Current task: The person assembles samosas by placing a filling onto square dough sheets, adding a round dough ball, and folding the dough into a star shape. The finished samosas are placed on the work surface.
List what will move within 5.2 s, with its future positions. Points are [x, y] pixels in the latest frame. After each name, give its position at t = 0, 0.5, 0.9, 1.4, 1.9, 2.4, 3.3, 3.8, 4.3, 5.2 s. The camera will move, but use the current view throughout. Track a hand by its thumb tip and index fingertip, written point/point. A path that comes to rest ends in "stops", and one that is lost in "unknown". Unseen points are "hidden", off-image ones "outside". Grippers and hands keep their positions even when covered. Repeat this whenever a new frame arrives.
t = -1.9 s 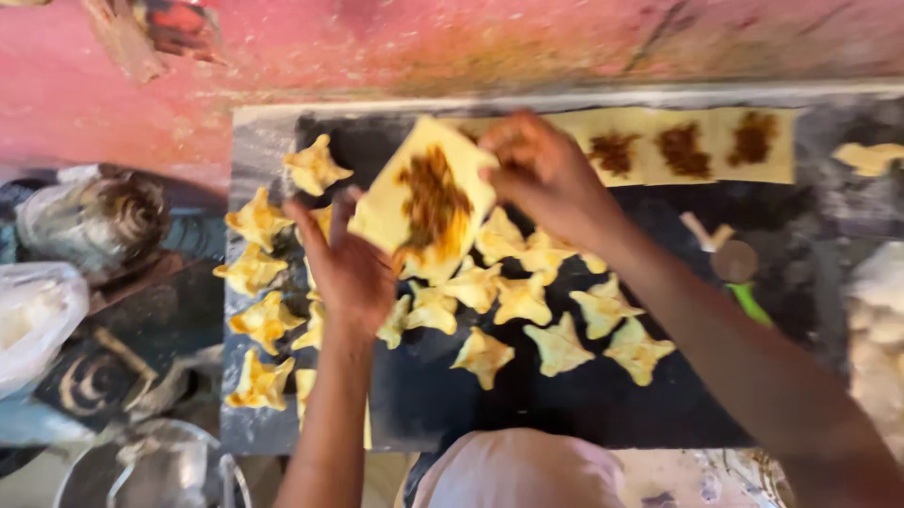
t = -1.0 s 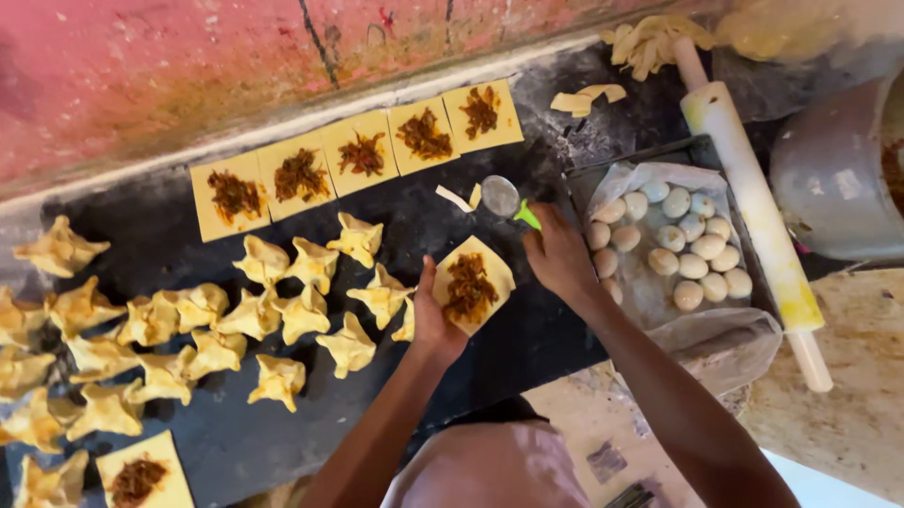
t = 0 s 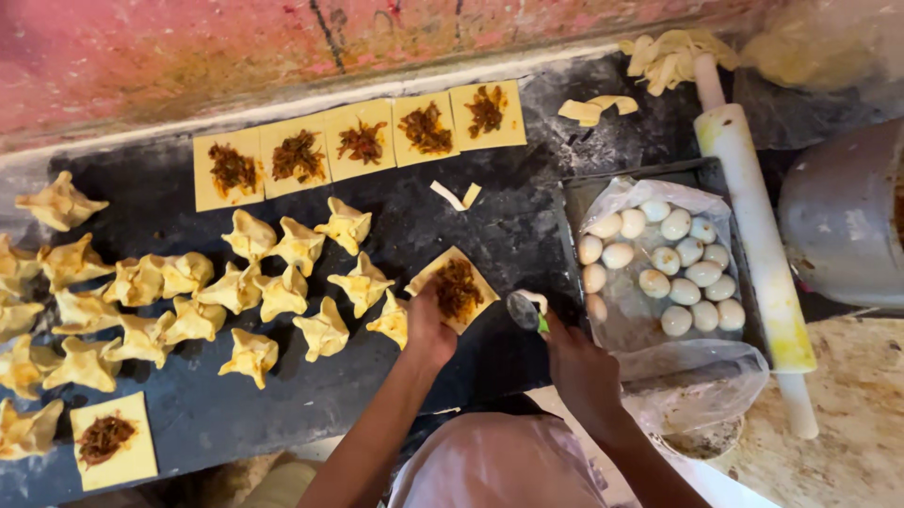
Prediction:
square dough sheet with filling: [453, 289] [466, 277] [457, 291] [465, 307] [452, 300] [447, 318] [400, 335] [291, 350] [253, 348] [239, 329]
green-handled cutting wheel: [533, 316] [553, 297] stops
pale egg-shaped ball: [595, 308] [595, 308] [595, 308] [595, 308] [595, 308] [613, 316] [399, 329] hidden hidden hidden
thin dough strip: [534, 298] [548, 248] stops
left hand: [436, 277]/[453, 266] [377, 272]/[455, 252] [377, 283]/[453, 257] [383, 292]/[455, 280] [429, 284]/[452, 275] [422, 303]/[442, 292] [407, 343]/[400, 306] [283, 331]/[286, 297] [252, 354]/[256, 313] [243, 346]/[247, 300]
right hand: [543, 334]/[544, 303] [456, 334]/[462, 285] [469, 287]/[466, 257] [530, 297]/[528, 283] [620, 329]/[620, 301] [593, 324]/[600, 298] [396, 302]/[399, 289] [295, 373]/[278, 324] [277, 368]/[259, 348] [255, 306]/[259, 282]

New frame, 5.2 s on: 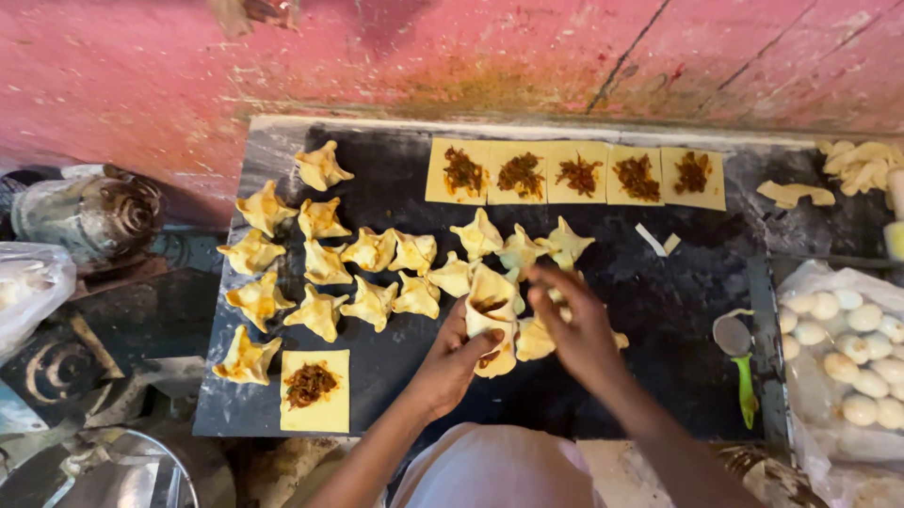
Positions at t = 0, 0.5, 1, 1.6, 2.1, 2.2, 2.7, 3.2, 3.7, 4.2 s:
square dough sheet with filling: [492, 319] [476, 344] [498, 323] [491, 305] [488, 308] [483, 305] [447, 283] [443, 263] [416, 225] [382, 172]
left hand: [500, 335]/[498, 295] [474, 326]/[478, 295] [487, 333]/[492, 292] [494, 305]/[495, 276] [480, 315]/[480, 276] [480, 313]/[479, 280] [451, 288]/[448, 259] [437, 268]/[435, 238] [418, 228]/[409, 205] [398, 180]/[399, 145]
right hand: [520, 301]/[516, 282] [487, 364]/[477, 318] [506, 352]/[504, 334] [505, 342]/[524, 306] [527, 341]/[529, 296] [511, 356]/[513, 314] [495, 325]/[494, 284] [486, 277]/[478, 248] [456, 279]/[459, 229] [533, 283]/[531, 267]

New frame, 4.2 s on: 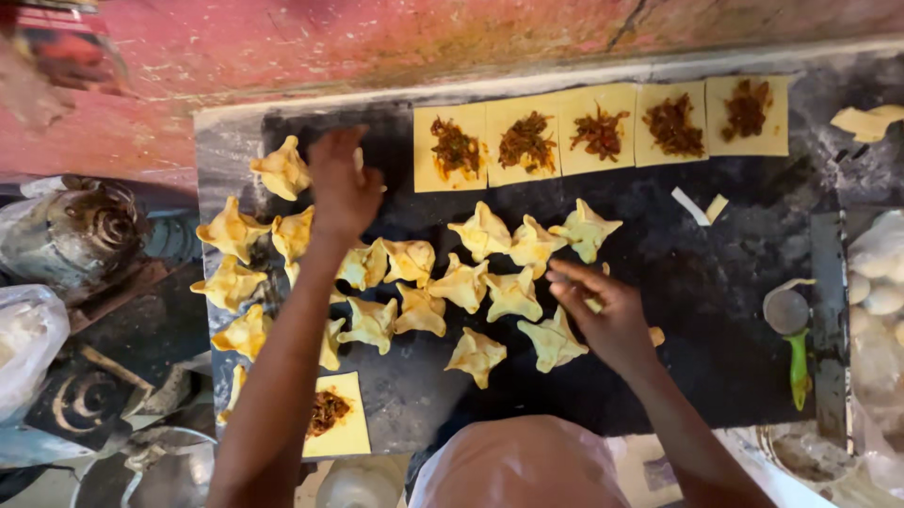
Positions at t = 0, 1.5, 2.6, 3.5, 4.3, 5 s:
square dough sheet with filling: [356, 164] [355, 189] stops
square dough sheet with filling: [451, 147] [555, 331] [692, 340] [685, 324] [676, 321] [675, 320]
green-handled cutting wheel: [792, 337] [792, 337] [792, 337] [765, 337] [736, 366] [758, 379]
left hand: [377, 167]/[371, 124] [458, 301]/[544, 280] [640, 311]/[646, 307] [664, 332]/[624, 298] [665, 333]/[625, 298] [646, 334]/[615, 303]
right hand: [551, 284]/[548, 260] [640, 330]/[643, 294] [696, 329]/[680, 326] [760, 356]/[781, 326] [736, 390]/[755, 353] [759, 324]/[740, 291]

